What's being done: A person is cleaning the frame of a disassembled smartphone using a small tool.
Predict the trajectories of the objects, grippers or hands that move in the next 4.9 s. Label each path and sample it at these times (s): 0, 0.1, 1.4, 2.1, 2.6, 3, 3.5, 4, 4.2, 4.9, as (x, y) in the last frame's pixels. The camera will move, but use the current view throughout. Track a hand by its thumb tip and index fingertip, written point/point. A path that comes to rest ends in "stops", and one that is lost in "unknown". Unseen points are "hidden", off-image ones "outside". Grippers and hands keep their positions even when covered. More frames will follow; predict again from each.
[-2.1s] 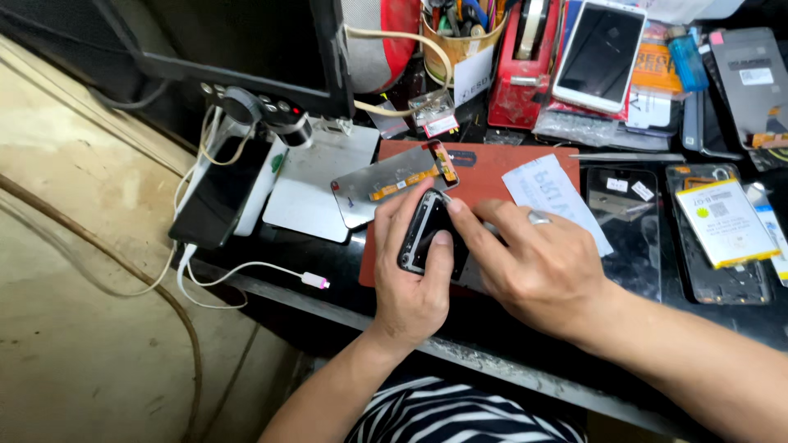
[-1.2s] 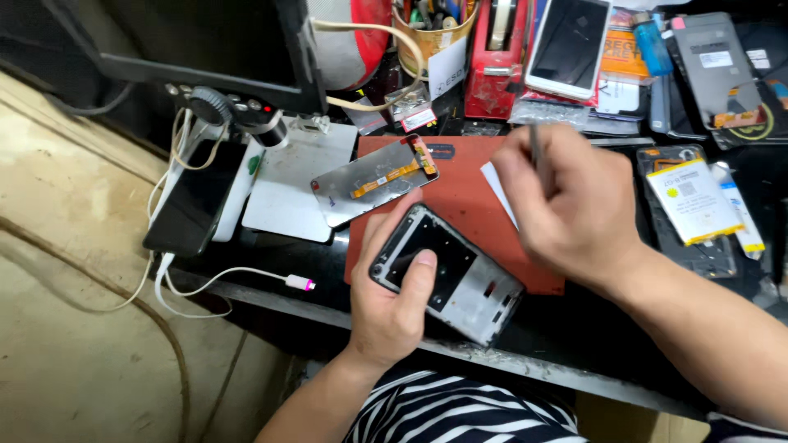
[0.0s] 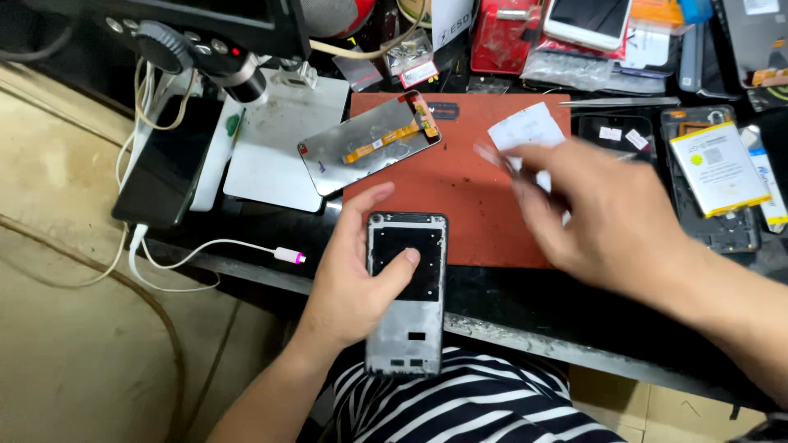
disassembled smartphone frame: (405, 293) (414, 300) (418, 290) stops
metal tweezers: (517, 176) (516, 218) (498, 241) (492, 237) (502, 241) (497, 238) (505, 238) (501, 234) (497, 233) (492, 230)
left hand: (409, 251)/(392, 191) (423, 255)/(403, 193) (435, 244)/(422, 195) (433, 243)/(427, 195) (432, 246)/(417, 193) (430, 245)/(425, 206) (431, 239)/(421, 200) (433, 239)/(438, 209) (434, 238)/(440, 212) (432, 240)/(436, 215)
right hand: (525, 188)/(510, 154) (519, 234)/(498, 207) (502, 252)/(471, 227) (484, 247)/(460, 223) (505, 245)/(473, 227) (500, 248)/(469, 225) (500, 250)/(478, 221) (503, 243)/(471, 222) (494, 240)/(467, 222) (494, 239)/(462, 221)

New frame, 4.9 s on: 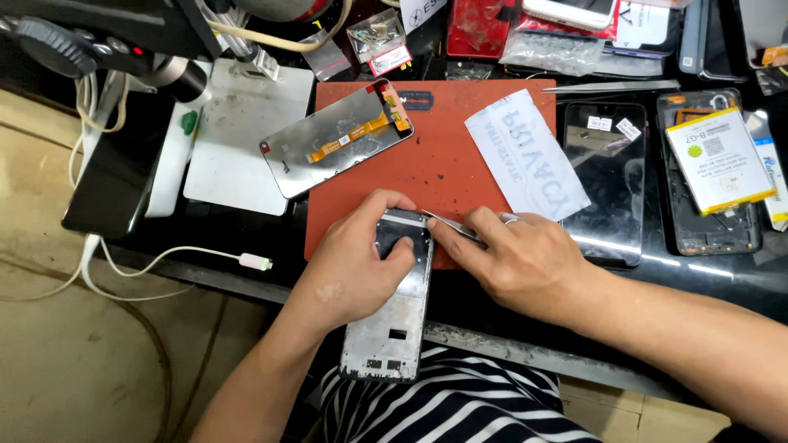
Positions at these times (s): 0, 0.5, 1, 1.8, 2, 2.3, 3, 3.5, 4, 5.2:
disassembled smartphone frame: (389, 295) (388, 294) (389, 295) (388, 297) (387, 296) (389, 297) (389, 296) (391, 296) (391, 297) (377, 332)
metal tweezers: (469, 233) (467, 231) (483, 239) (482, 236) (479, 240) (473, 237) (476, 227) (472, 217) (481, 234) hidden
left hand: (403, 245)/(409, 216) (405, 243)/(410, 215) (404, 243)/(407, 214) (404, 243)/(407, 215) (404, 245)/(407, 217) (405, 246)/(410, 218) (405, 244)/(408, 216) (405, 243)/(411, 213) (406, 246)/(409, 215) (381, 287)/(373, 234)
right hand: (472, 242)/(436, 223) (469, 243)/(433, 221) (477, 246)/(445, 224) (475, 240)/(445, 220) (480, 246)/(445, 227) (475, 244)/(441, 225) (467, 242)/(446, 220) (467, 228)/(440, 206) (472, 243)/(446, 224) (488, 230)/(492, 214)

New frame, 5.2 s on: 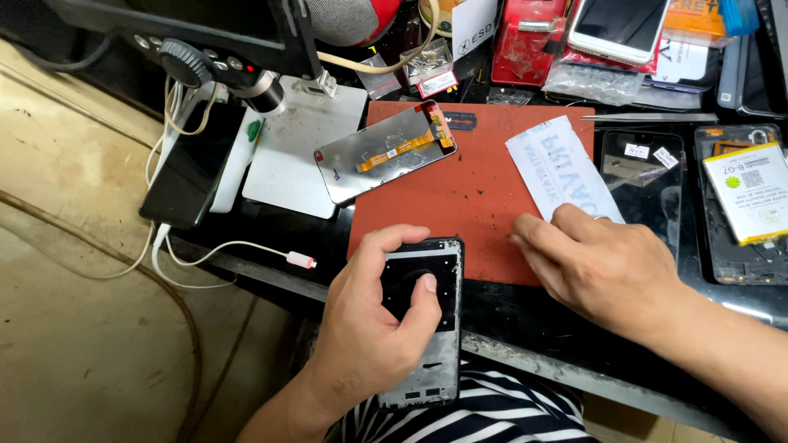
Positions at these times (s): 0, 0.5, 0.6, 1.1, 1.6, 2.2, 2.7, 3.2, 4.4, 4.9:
disassembled smartphone frame: (420, 322) (428, 323) (429, 320) (452, 284) stops
metal tweezers: hidden hidden hidden (518, 261) (517, 261) (515, 255) (509, 231) (506, 228) (499, 226) (506, 231)
left hand: (425, 282)/(421, 234) (433, 278)/(432, 230) (434, 274)/(433, 228) (446, 238)/(438, 202) (449, 237)/(441, 203) (449, 238)/(441, 206) (449, 236)/(443, 204) (448, 238)/(442, 206) (447, 238)/(439, 202) (446, 240)/(437, 202)
right hand: (521, 242)/(525, 227) (536, 237)/(529, 215) (536, 238)/(520, 202) (517, 281)/(497, 250) (503, 284)/(491, 247) (504, 277)/(489, 240) (500, 252)/(481, 218) (491, 245)/(478, 214) (496, 241)/(466, 220) (505, 247)/(477, 222)

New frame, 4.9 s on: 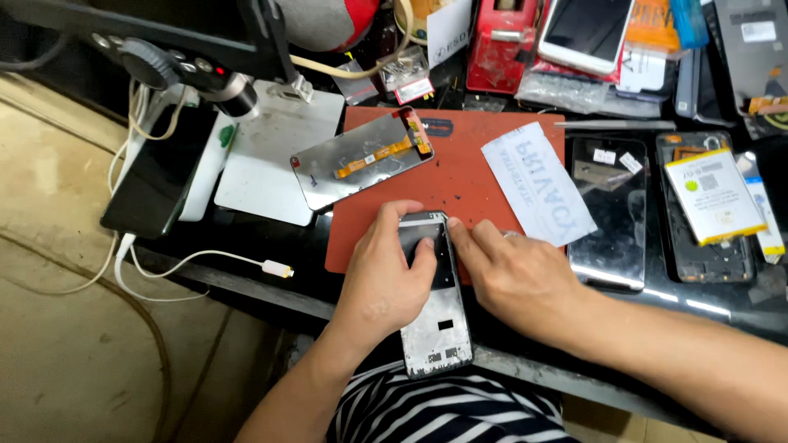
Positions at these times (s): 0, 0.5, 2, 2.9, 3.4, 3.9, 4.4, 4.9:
disassembled smartphone frame: (432, 294) (433, 295) (413, 318) (401, 301) stops
metal tweezers: (485, 236) (486, 242) (505, 218) (462, 249) (459, 246) (452, 248) (449, 246) (457, 245)
left hand: (427, 245)/(417, 208) (427, 249)/(419, 212) (419, 271)/(371, 195) (423, 261)/(419, 224) (421, 259)/(413, 226) stops
right hand: (484, 252)/(456, 228) (488, 262)/(460, 229) (502, 217)/(484, 188) (458, 265)/(438, 242) (462, 259)/(436, 239) (455, 262)/(428, 236) (459, 258)/(426, 237) (455, 263)/(436, 240)

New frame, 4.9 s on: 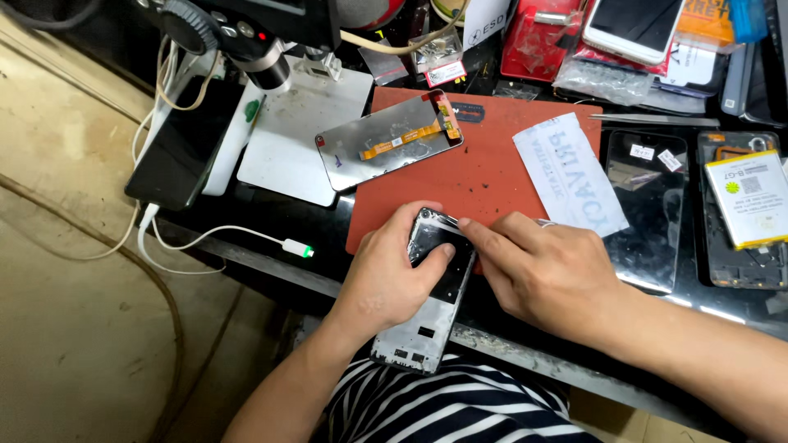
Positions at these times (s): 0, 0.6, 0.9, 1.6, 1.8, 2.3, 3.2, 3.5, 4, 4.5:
metal tweezers: (485, 231) (481, 227) (472, 227) (479, 233) (465, 229) (470, 229) (467, 224) (475, 227) (470, 227) (484, 224)
right hand: (482, 250)/(464, 224) (471, 241)/(458, 216) (466, 244)/(448, 219) (480, 244)/(451, 220) (453, 243)/(442, 218) (482, 240)/(446, 219) (471, 236)/(443, 215) (469, 241)/(450, 218) (477, 238)/(443, 219) (476, 243)/(459, 216)

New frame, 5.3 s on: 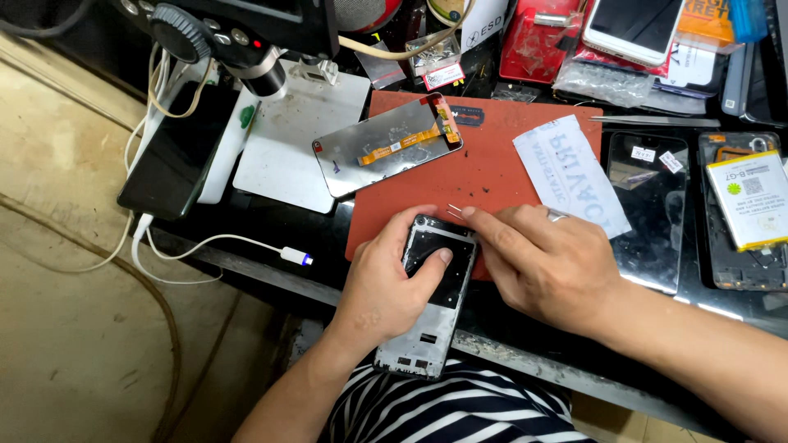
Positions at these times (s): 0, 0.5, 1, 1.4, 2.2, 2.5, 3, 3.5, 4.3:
metal tweezers: (490, 225) (490, 240) (480, 236) (483, 239) (481, 237) (470, 232) (473, 227) (482, 231) (487, 236)
right hand: (481, 231)/(467, 208) (480, 250)/(459, 227) (476, 249)/(466, 236) (491, 257)/(464, 233) (484, 247)/(462, 231) (479, 245)/(449, 228) (473, 239)/(455, 227) (471, 242)/(461, 234) (487, 242)/(460, 230)

